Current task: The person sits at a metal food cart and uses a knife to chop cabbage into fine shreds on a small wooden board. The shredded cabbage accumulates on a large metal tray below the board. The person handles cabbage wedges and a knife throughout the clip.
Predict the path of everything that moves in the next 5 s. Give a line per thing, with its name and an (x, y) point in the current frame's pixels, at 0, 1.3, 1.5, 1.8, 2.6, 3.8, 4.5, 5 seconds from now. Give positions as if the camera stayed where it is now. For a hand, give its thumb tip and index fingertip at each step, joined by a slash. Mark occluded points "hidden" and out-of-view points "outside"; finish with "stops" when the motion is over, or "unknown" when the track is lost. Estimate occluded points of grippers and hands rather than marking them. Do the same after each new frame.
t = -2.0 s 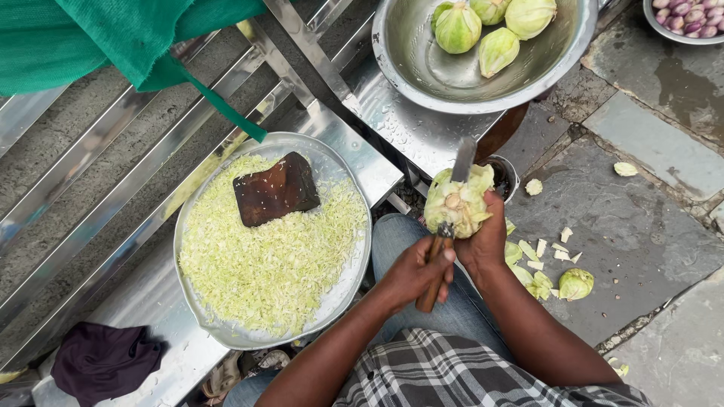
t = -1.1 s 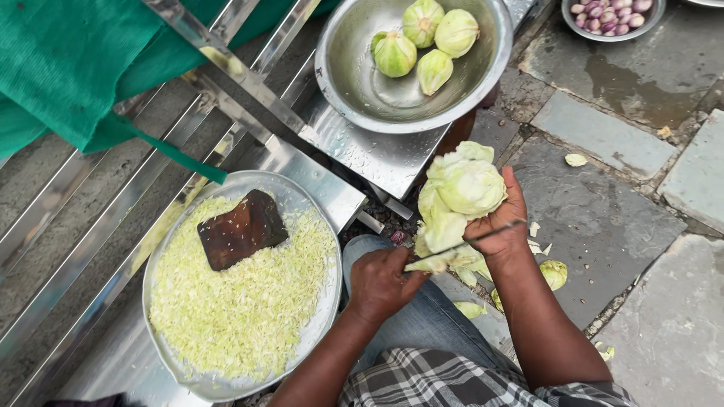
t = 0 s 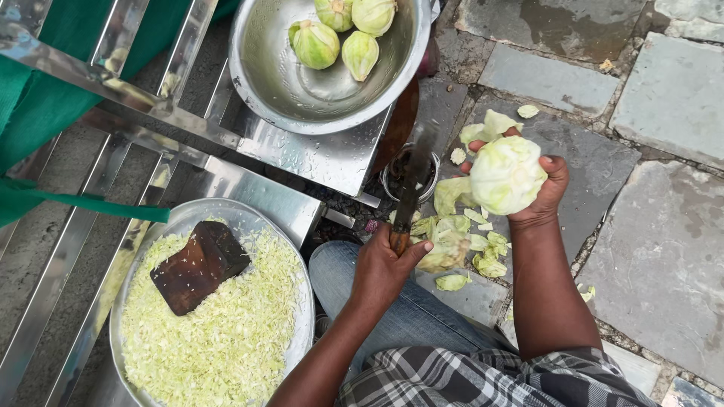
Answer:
wooden-handled knife: (409, 198) (349, 219) (341, 214) (285, 219) (249, 315) (189, 277) (207, 264) (234, 260)
cabbage being peeled and chopped: (506, 175) (395, 259) (383, 263) (347, 252) (320, 251) (205, 260) (208, 259) (211, 260)
torn pale cabbage leaves: hidden (470, 191) (462, 191) (458, 235) hidden hidden hidden hidden
left hand: (432, 247)/(406, 250) (349, 263)/(391, 232) (339, 267)/(394, 238) (305, 265)/(333, 229) (278, 318)/(284, 313) (219, 300)/(223, 304) (235, 291)/(235, 294) (259, 274)/(259, 275)
right hand: (546, 160)/(503, 127) (482, 175)/(472, 166) (477, 212)/(493, 175) (456, 169)/(473, 147) (335, 225)/(307, 243) (207, 257)/(192, 246) (208, 254)/(195, 248) (213, 250)/(202, 247)

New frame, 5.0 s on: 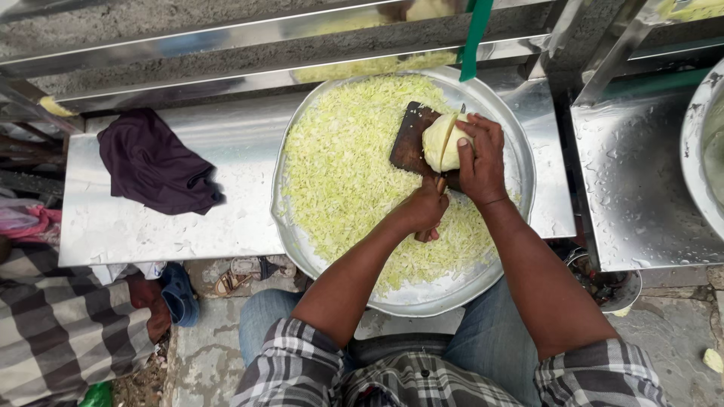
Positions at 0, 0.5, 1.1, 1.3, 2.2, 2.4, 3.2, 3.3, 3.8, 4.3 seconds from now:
wooden-handled knife: (446, 158) (444, 160) (415, 159) (411, 158) (401, 204) (386, 225) (449, 299) (455, 311) (466, 315) (479, 308)
cabbage being peeled and chopped: (448, 142) (448, 140) (461, 145) (463, 145) (464, 143) (475, 147) (495, 284) (493, 293) (496, 293) (497, 286)
left hand: (449, 196)/(436, 189) (433, 195)/(426, 189) (409, 188)/(401, 185) (405, 188)/(395, 184) (403, 246)/(389, 241) (390, 267)/(375, 261) (435, 373)/(430, 356) (445, 386)/(440, 368) (458, 383)/(451, 362) (471, 377)/(457, 363)
right hand: (464, 141)/(459, 125) (466, 137)/(461, 122) (468, 139)/(462, 124) (470, 139)/(463, 125) (447, 152)/(467, 124) (469, 145)/(487, 119) (542, 257)/(483, 242) (528, 268)/(481, 245) (526, 268)/(486, 248) (521, 269)/(482, 246)

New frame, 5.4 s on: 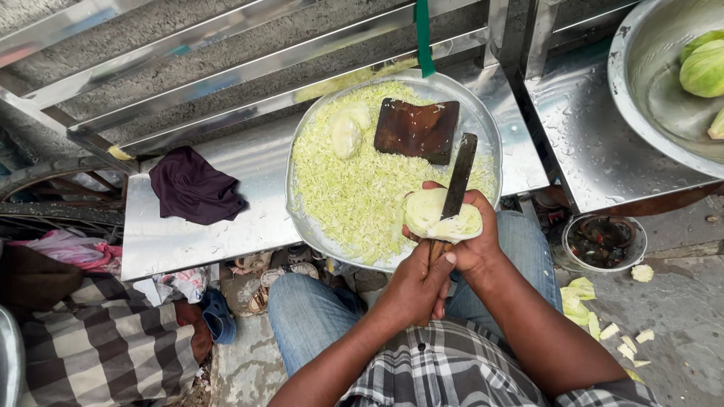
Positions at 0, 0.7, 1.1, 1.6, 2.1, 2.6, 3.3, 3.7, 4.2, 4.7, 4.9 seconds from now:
wooden-handled knife: (451, 209) (458, 204) (464, 207) (478, 201) (476, 202) (473, 203) (462, 181) (471, 149) (351, 203) (313, 247) (315, 248)
cabbage being peeled and chopped: (442, 215) (468, 195) (468, 194) (482, 203) (474, 205) (476, 205) (459, 213) (469, 212) (446, 208) (432, 180) (407, 161)
left hand: (452, 255)/(448, 263) (444, 264)/(428, 256) (446, 254)/(430, 250) (464, 244)/(450, 234) (461, 238)/(446, 222) (463, 240)/(450, 225) (445, 220)/(433, 202) (488, 217)/(470, 201) (381, 246)/(367, 236) (335, 277)/(328, 270) (332, 276)/(323, 270)
right hand: (458, 196)/(423, 187) (495, 181)/(469, 160) (496, 182)/(472, 162) (507, 191)/(487, 176) (496, 195)/(475, 183) (497, 196)/(477, 186) (475, 198)/(453, 188) (470, 194)/(439, 192) (464, 194)/(443, 189) (452, 156)/(428, 161) (397, 156)/(402, 142)

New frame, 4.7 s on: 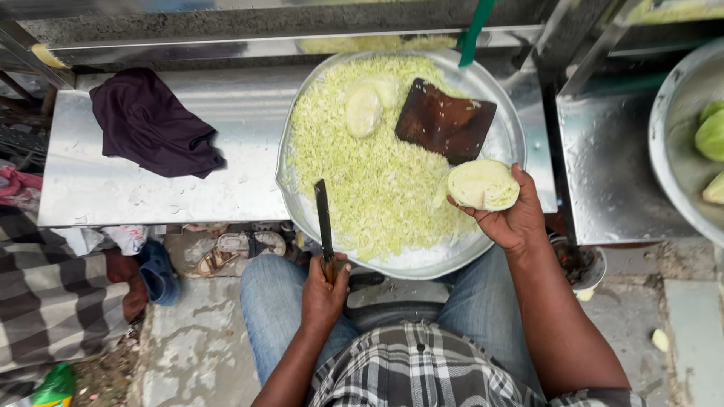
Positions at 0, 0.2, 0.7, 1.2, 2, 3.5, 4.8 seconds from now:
wooden-handled knife: (326, 232) (327, 233) (321, 233) (318, 234) (432, 131) (458, 144) (392, 140)
cabbage being peeled and chopped: (483, 185) (461, 159) (435, 134) (438, 138) (455, 124) (461, 127) (463, 125)
small round cabbage chunk: hidden hidden hidden hidden hidden (447, 131) (392, 117)
left hand: (348, 269)/(340, 260) (343, 267)/(333, 259) (336, 267)/(324, 259) (336, 265)/(324, 255) (434, 172)/(422, 176) (457, 181)/(442, 174) (388, 158)/(380, 157)
right hand: (517, 165)/(480, 162) (456, 152)/(456, 135) (428, 137)/(425, 96) (461, 152)/(422, 116) (453, 136)/(458, 103) (465, 123)/(464, 116) (460, 128)/(466, 114)

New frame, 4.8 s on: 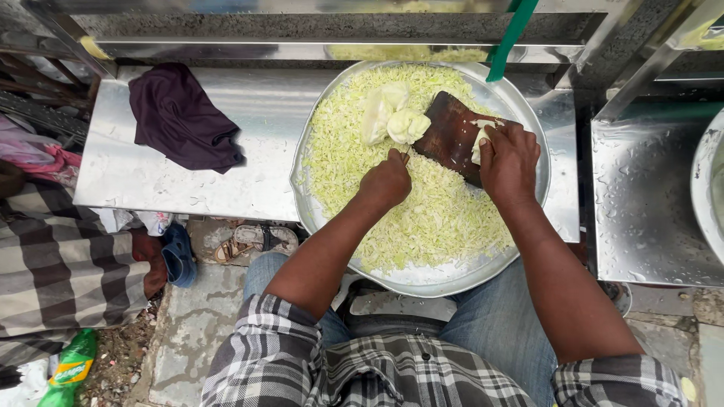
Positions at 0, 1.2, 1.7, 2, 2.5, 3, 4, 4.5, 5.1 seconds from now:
wooden-handled knife: (407, 149) (446, 110) (447, 113) (445, 117) (452, 155) (455, 135) (459, 168) (468, 155) (469, 150)
cabbage being peeled and chopped: (483, 141) (475, 149) (477, 148) (478, 148) (471, 146) (469, 146) (462, 146) (462, 140) (459, 133)
left hand: (402, 167)/(394, 165) (449, 157)/(433, 147) (463, 165)/(448, 150) (460, 159)/(443, 153) (453, 188)/(445, 191) (458, 173)/(443, 164) (457, 195)/(449, 181) (464, 196)/(459, 184) (465, 195)/(459, 178)
right hand: (480, 144)/(488, 130) (492, 164)/(480, 138) (491, 162)/(482, 132) (493, 164)/(487, 135) (475, 152)/(472, 133) (470, 140)/(469, 134) (475, 141)/(474, 136) (478, 150)/(478, 144) (478, 144)/(479, 141)

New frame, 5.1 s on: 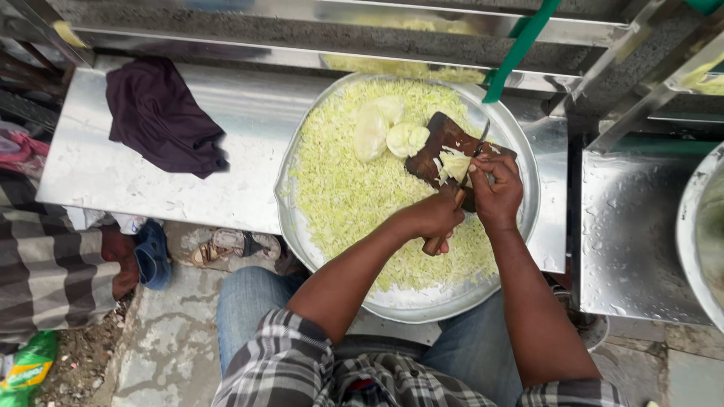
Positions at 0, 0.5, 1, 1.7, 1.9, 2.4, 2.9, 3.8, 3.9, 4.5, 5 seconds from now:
wooden-handled knife: (464, 183) (462, 183) (467, 197) (454, 183) (454, 182) (462, 172) (449, 187) (461, 194) (460, 189) (466, 205) (470, 201)
left hand: (458, 227)/(452, 208) (465, 223)/(458, 213) (463, 221)/(458, 210) (454, 216)/(448, 208) (449, 215)/(442, 203) (439, 206)/(433, 197) (436, 217)/(431, 205) (451, 230)/(441, 221) (450, 220)/(441, 212) (461, 227)/(453, 214) (462, 232)/(454, 221)
right hand: (473, 178)/(475, 175) (473, 175)/(473, 172) (473, 172)/(474, 167) (468, 195)/(475, 170) (476, 199)/(480, 175) (475, 181)/(475, 173) stops

